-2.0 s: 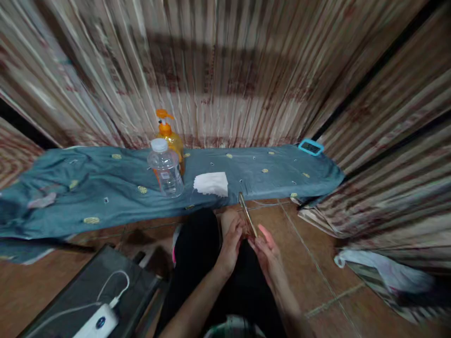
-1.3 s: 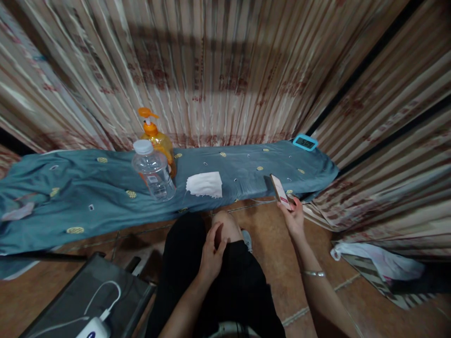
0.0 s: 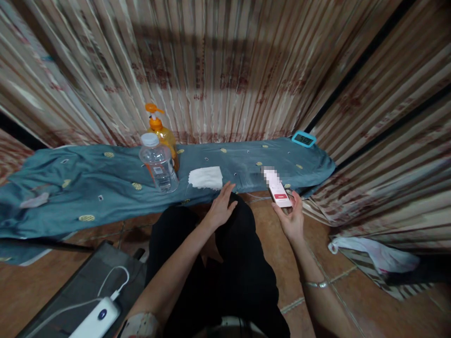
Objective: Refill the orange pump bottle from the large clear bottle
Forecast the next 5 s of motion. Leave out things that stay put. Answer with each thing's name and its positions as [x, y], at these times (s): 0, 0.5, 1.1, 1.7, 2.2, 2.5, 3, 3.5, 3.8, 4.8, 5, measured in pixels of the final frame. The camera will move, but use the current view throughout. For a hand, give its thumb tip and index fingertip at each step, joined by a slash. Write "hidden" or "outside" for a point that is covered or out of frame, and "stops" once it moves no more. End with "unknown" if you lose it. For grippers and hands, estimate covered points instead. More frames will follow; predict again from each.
smartphone: [278, 188] [283, 178] [292, 165] [297, 162] [296, 161] [290, 157] stops
white bottle cap: [150, 140] [150, 140] [150, 140] [150, 140] [150, 140] [150, 140] [150, 140] [150, 140] [150, 140] [152, 149] [152, 150]
left hand: [232, 199]/[234, 184] [244, 202]/[249, 192] [247, 204]/[252, 191] [245, 204]/[249, 191] [243, 203]/[246, 189] [244, 198]/[240, 185] [225, 182]/[228, 179] [228, 172]/[228, 183] [219, 176]/[222, 174] unknown
right hand: [272, 204]/[292, 192] [279, 186]/[296, 183] [286, 173]/[305, 168] [293, 172]/[312, 167] [290, 172]/[310, 169] [260, 165]/[270, 161] [222, 163]/[221, 162] [220, 163]/[218, 162] [218, 162]/[216, 162] [213, 165]/[212, 165] [210, 166]/[209, 166]

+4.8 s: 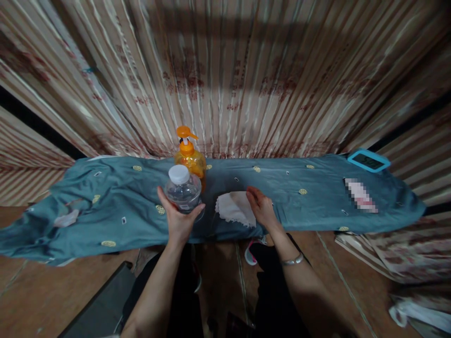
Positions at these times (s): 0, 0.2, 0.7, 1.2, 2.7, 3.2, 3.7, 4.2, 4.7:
large clear plastic bottle: [185, 194] [185, 194] [188, 191] [194, 192] stops
white bottle cap: [180, 173] [180, 174] [186, 174] [192, 175] [184, 176] [183, 176] [181, 176] stops
right hand: [248, 193]/[245, 189] [244, 194]/[241, 190] [233, 200]/[232, 194] [236, 201]/[234, 196] [182, 182]/[198, 174] [180, 185]/[195, 170] unknown

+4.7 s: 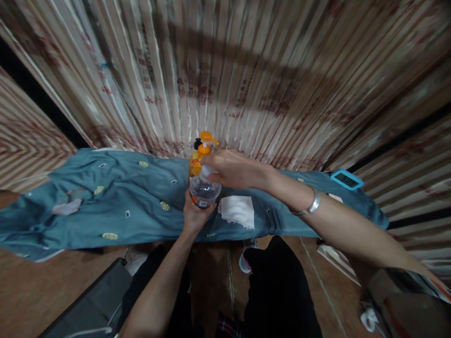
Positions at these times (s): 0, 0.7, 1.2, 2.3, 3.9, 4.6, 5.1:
white bottle cap: [206, 172] [263, 204] [266, 202] hidden [271, 201] hidden hidden
orange soap bottle: [197, 164] [197, 164] [197, 164] [197, 164] [249, 170] [245, 185] [247, 190]
orange pump head with tube: [206, 143] [206, 143] [206, 143] [206, 143] [275, 137] [261, 161] [262, 167]
left hand: [215, 203]/[197, 188] [216, 205]/[176, 180] [261, 238]/[263, 235] [251, 222]/[250, 205] [244, 212]/[242, 200] [248, 207]/[228, 182] [248, 207]/[236, 191]
right hand: [210, 176]/[205, 168] [259, 203]/[259, 201] [260, 201]/[264, 198] [228, 171]/[233, 155] [254, 170]/[259, 160] [251, 193]/[253, 177] [248, 177]/[253, 168]

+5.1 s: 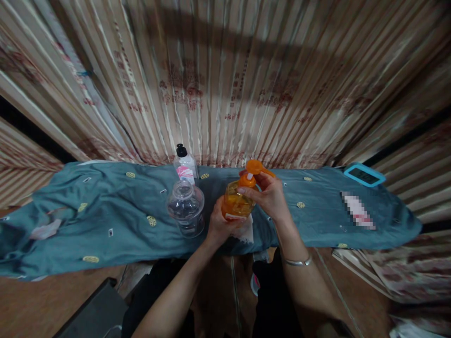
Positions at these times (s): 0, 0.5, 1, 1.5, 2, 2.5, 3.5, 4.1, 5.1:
orange pump head with tube: [251, 175] [251, 175] [252, 175] [252, 176] [253, 177] [253, 177] [255, 177] [255, 175] [261, 177]
right hand: [235, 188]/[242, 176] [242, 189]/[241, 176] [243, 192]/[244, 177] [242, 193]/[246, 176] [242, 196]/[251, 178] [243, 196]/[253, 180] [247, 196]/[249, 177] [240, 196]/[248, 175] [243, 196]/[252, 176]

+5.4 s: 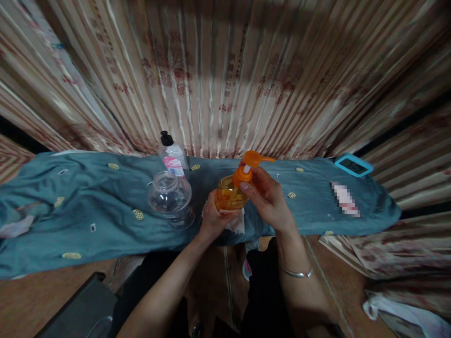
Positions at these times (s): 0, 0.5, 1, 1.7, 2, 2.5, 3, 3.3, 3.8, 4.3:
orange pump head with tube: [247, 167] [252, 164] [343, 97] hidden [337, 188] [252, 193] [251, 188] [253, 191] stops
left hand: [237, 212]/[223, 193] [238, 211]/[224, 191] [238, 211]/[224, 190] [237, 210]/[224, 192] [237, 210]/[224, 192] [237, 209]/[223, 190] [238, 211]/[224, 192] [238, 212]/[222, 189] [238, 213]/[222, 186] [238, 213]/[214, 182]
right hand: [239, 185]/[241, 172] [236, 177]/[241, 170] [283, 139]/[298, 120] unknown

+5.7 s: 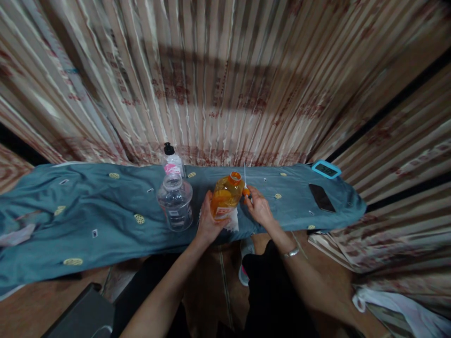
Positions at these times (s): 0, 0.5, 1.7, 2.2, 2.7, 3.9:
large clear plastic bottle: [176, 204] [176, 204] [175, 200] [187, 208] [202, 218] [274, 230]
left hand: [229, 219]/[210, 192] [226, 221]/[209, 193] [194, 221]/[162, 202] unknown
right hand: [247, 197]/[247, 187] [244, 196]/[249, 186] [252, 201]/[254, 189] [260, 201]/[261, 190] [259, 238]/[254, 228] [288, 242]/[253, 241]

